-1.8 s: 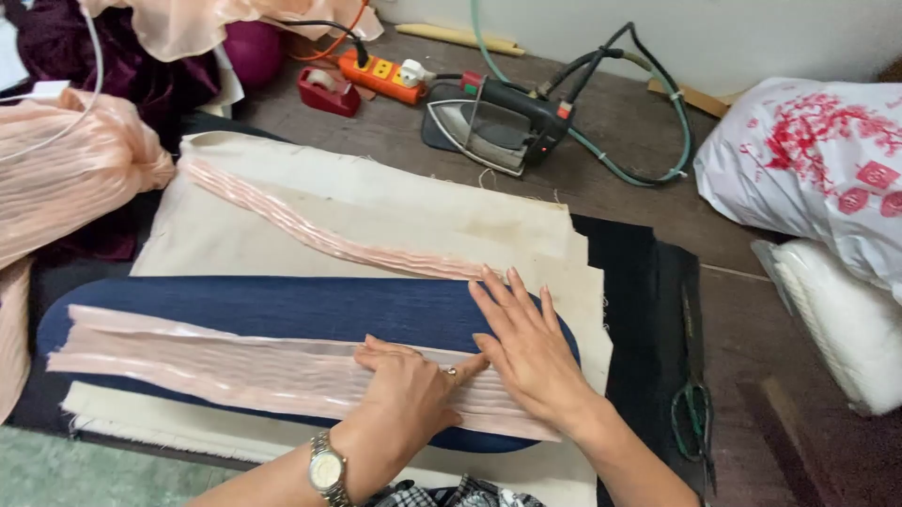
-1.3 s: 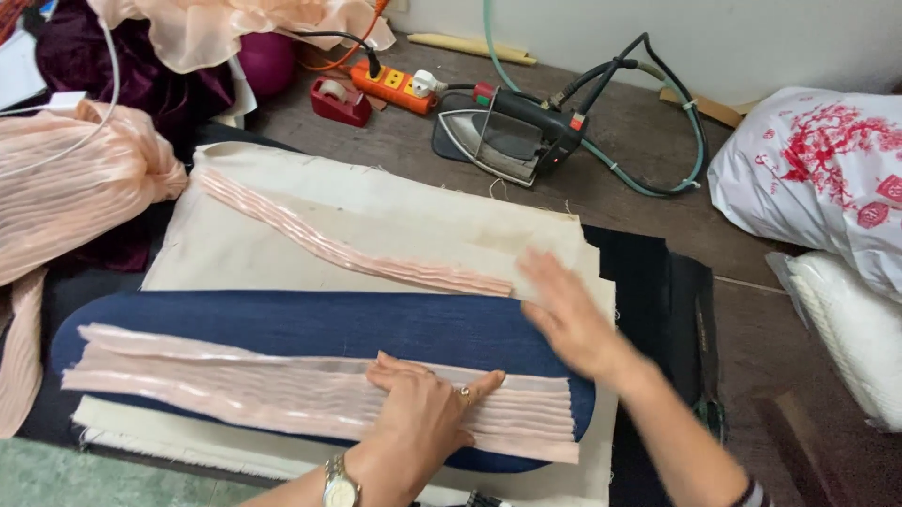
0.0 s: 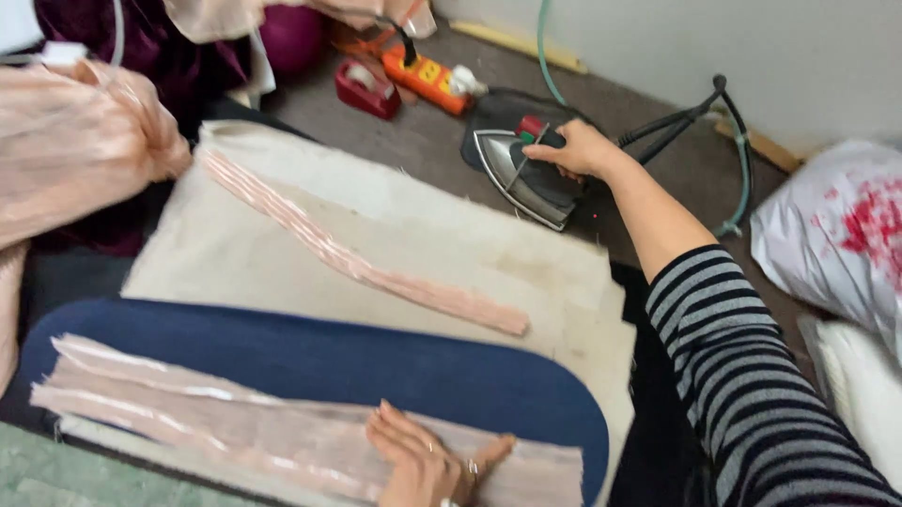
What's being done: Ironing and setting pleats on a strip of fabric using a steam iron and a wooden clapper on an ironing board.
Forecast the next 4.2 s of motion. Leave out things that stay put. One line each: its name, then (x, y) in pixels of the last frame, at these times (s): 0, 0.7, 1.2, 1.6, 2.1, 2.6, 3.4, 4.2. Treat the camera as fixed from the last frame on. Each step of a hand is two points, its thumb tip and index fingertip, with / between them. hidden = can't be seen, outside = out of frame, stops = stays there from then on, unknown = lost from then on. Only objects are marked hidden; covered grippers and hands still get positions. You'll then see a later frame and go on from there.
steam iron with red knob: (533, 172) (672, 392) (662, 465) (638, 452) (592, 449) (527, 448) (564, 457) (496, 449)
wide pink pleated fabric strip: (303, 439) (313, 434) (306, 430) (302, 425) (283, 418) (273, 417) (260, 417) (302, 425)
left hand: (490, 437)/(522, 421) outside/(527, 446) outside/(521, 439) outside/(517, 437) (444, 506)/(430, 412) (419, 482)/(373, 398) (397, 470)/(352, 392) (378, 472)/(328, 397)
right hand: (524, 151)/(562, 167) (715, 386)/(714, 359) (703, 492)/(733, 436) (670, 470)/(700, 419) (625, 461)/(649, 403) (535, 444)/(570, 387) (589, 454)/(609, 399) (518, 437)/(578, 383)

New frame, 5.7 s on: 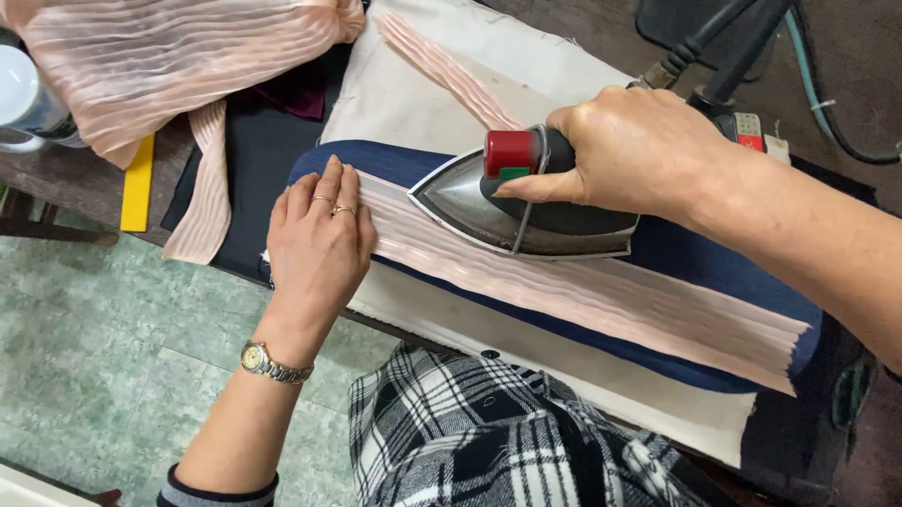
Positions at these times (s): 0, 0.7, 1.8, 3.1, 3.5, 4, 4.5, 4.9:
steam iron with red knob: (524, 197) (447, 164) (633, 213) (729, 66) stops
left hand: (362, 200)/(350, 168) (291, 215)/(287, 193) (403, 188)/(397, 146) (382, 223)/(390, 200) (418, 209)/(406, 185) (426, 178)/(419, 138) (408, 158)/(414, 137) (487, 235)/(497, 211)
right hand: (503, 195)/(587, 165) (391, 151)/(484, 109) (634, 194)/(722, 186) outside/(625, 0) outside (716, 147)/(697, 140) (804, 291)/(788, 283) (773, 311)/(771, 290)

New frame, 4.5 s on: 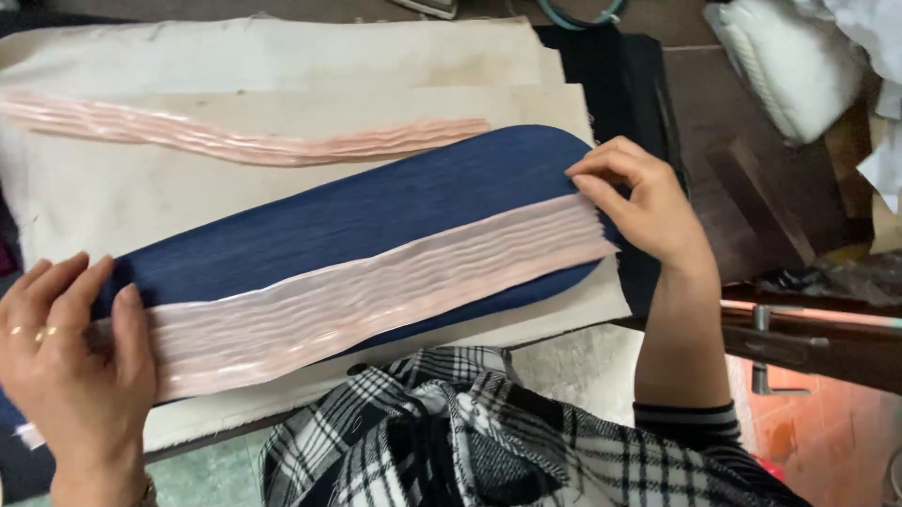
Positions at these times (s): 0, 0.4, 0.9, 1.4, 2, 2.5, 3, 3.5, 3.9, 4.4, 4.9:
wide pink pleated fabric strip: (345, 306) (346, 312) (340, 309) (287, 192) (330, 266) (353, 258) (360, 256) (365, 249) (359, 254) (364, 252) (369, 251)
left hand: (118, 285)/(103, 261) (271, 306)/(264, 278) (248, 307)/(239, 300) (28, 285)/(54, 288) (182, 363)/(204, 348) (221, 333)/(188, 334) (217, 333)/(268, 303) (208, 328)/(278, 308) (499, 282)/(524, 239) (553, 274)/(551, 233) (554, 274)/(556, 231)
right hand: (579, 178)/(567, 175) (569, 207)/(559, 187) (547, 212)/(550, 212) (642, 118)/(630, 123) (586, 227)/(571, 226) (572, 225)/(582, 228) (578, 227)/(559, 229) (595, 225)/(568, 228) (593, 224)/(568, 226) (590, 225)/(566, 225) (608, 221)/(587, 217)

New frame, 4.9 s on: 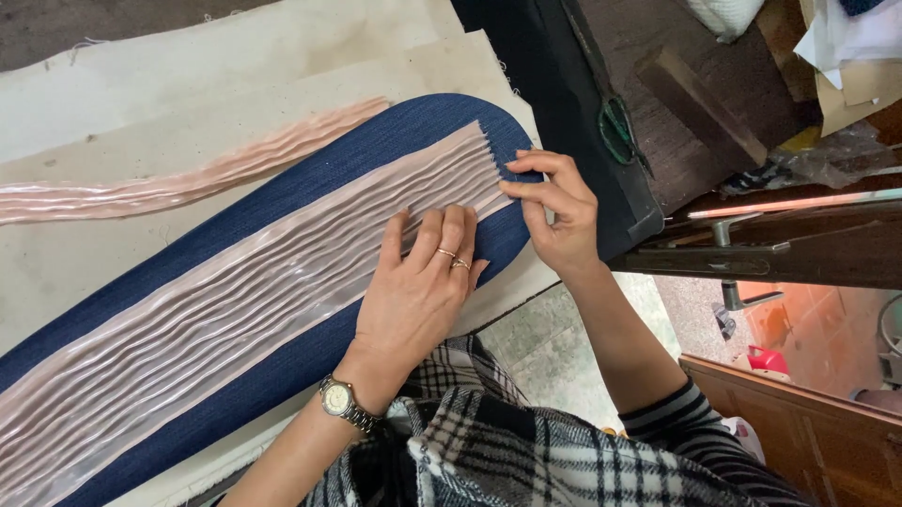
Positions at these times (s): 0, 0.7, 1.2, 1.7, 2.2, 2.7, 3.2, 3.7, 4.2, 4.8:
wide pink pleated fabric strip: (261, 293) (257, 295) (234, 301) (196, 337) (228, 316) (229, 314) (212, 322) (205, 323) (213, 321) (225, 307)
left hand: (479, 260)/(468, 214) (478, 259)/(466, 213) (475, 259)/(465, 215) (476, 254)/(459, 216) (483, 255)/(467, 226) (341, 329)/(343, 280) (221, 415)/(231, 388) (139, 439)/(160, 401) (24, 489)/(48, 459) outside
right hand: (526, 185)/(501, 188) (511, 216)/(481, 228) (488, 193)/(468, 138) (454, 189)/(427, 137) (442, 167)/(417, 122) (430, 178)/(412, 118) (466, 231)/(457, 232) (468, 231)/(446, 231) (500, 194)/(490, 195) (505, 179)/(492, 180)

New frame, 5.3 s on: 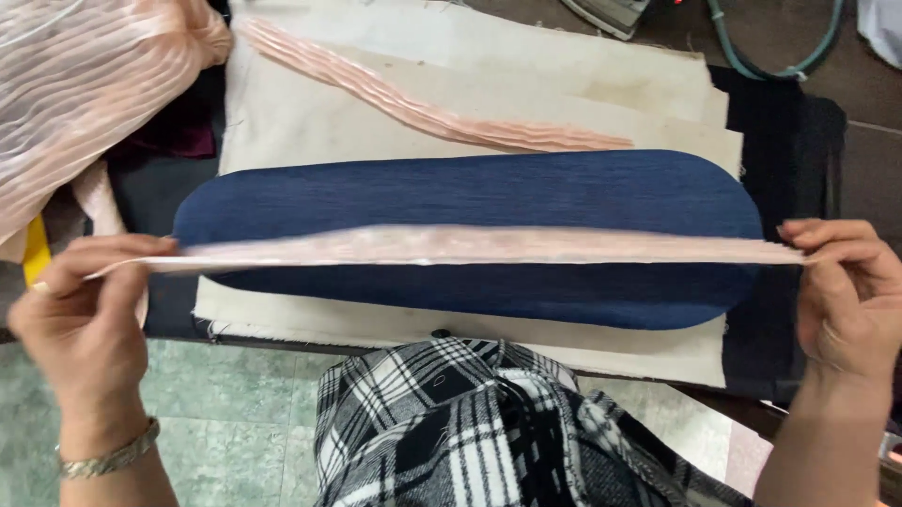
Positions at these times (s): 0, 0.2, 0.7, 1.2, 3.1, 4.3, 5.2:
wide pink pleated fabric strip: (451, 246) (434, 292) (460, 260) (475, 263) (427, 270) (457, 262) (473, 260)
left hand: (145, 257)/(137, 273) (81, 253)/(90, 260) (198, 202)/(199, 212) (209, 209)/(199, 218) (185, 219)/(181, 242) (202, 212)/(193, 218) (211, 212)/(204, 221)
right hand: (818, 255)/(817, 264) (861, 249)/(850, 266) (745, 222)/(746, 233) (731, 228)/(736, 235) (716, 230)/(724, 236) (731, 227)/(735, 237) (724, 229)/(728, 237)

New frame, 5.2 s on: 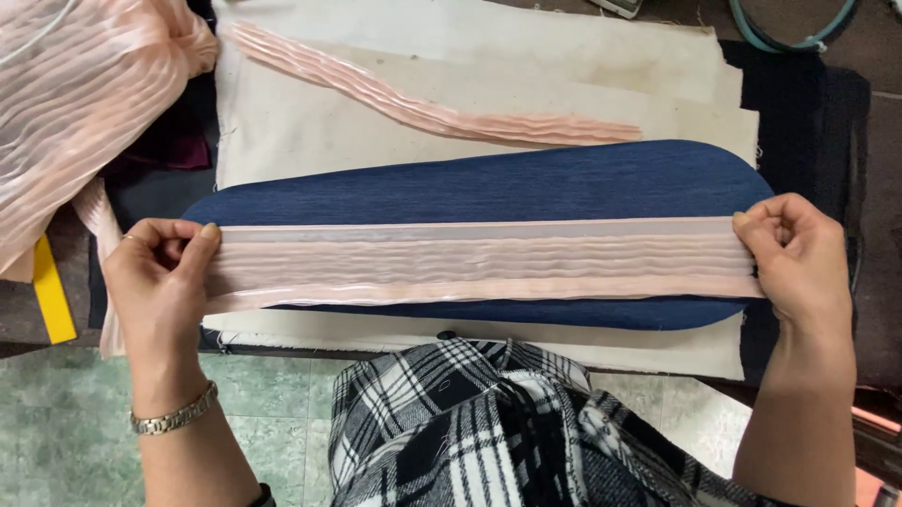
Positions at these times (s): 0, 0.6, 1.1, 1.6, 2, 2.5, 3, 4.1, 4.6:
left hand: (210, 227)/(203, 236) (208, 223)/(194, 234) (198, 238)/(230, 225) (248, 253)/(246, 230) (323, 297)/(320, 222) (323, 298)/(307, 220) (323, 292)/(262, 227) (332, 297)/(274, 231) (311, 289)/(275, 232)

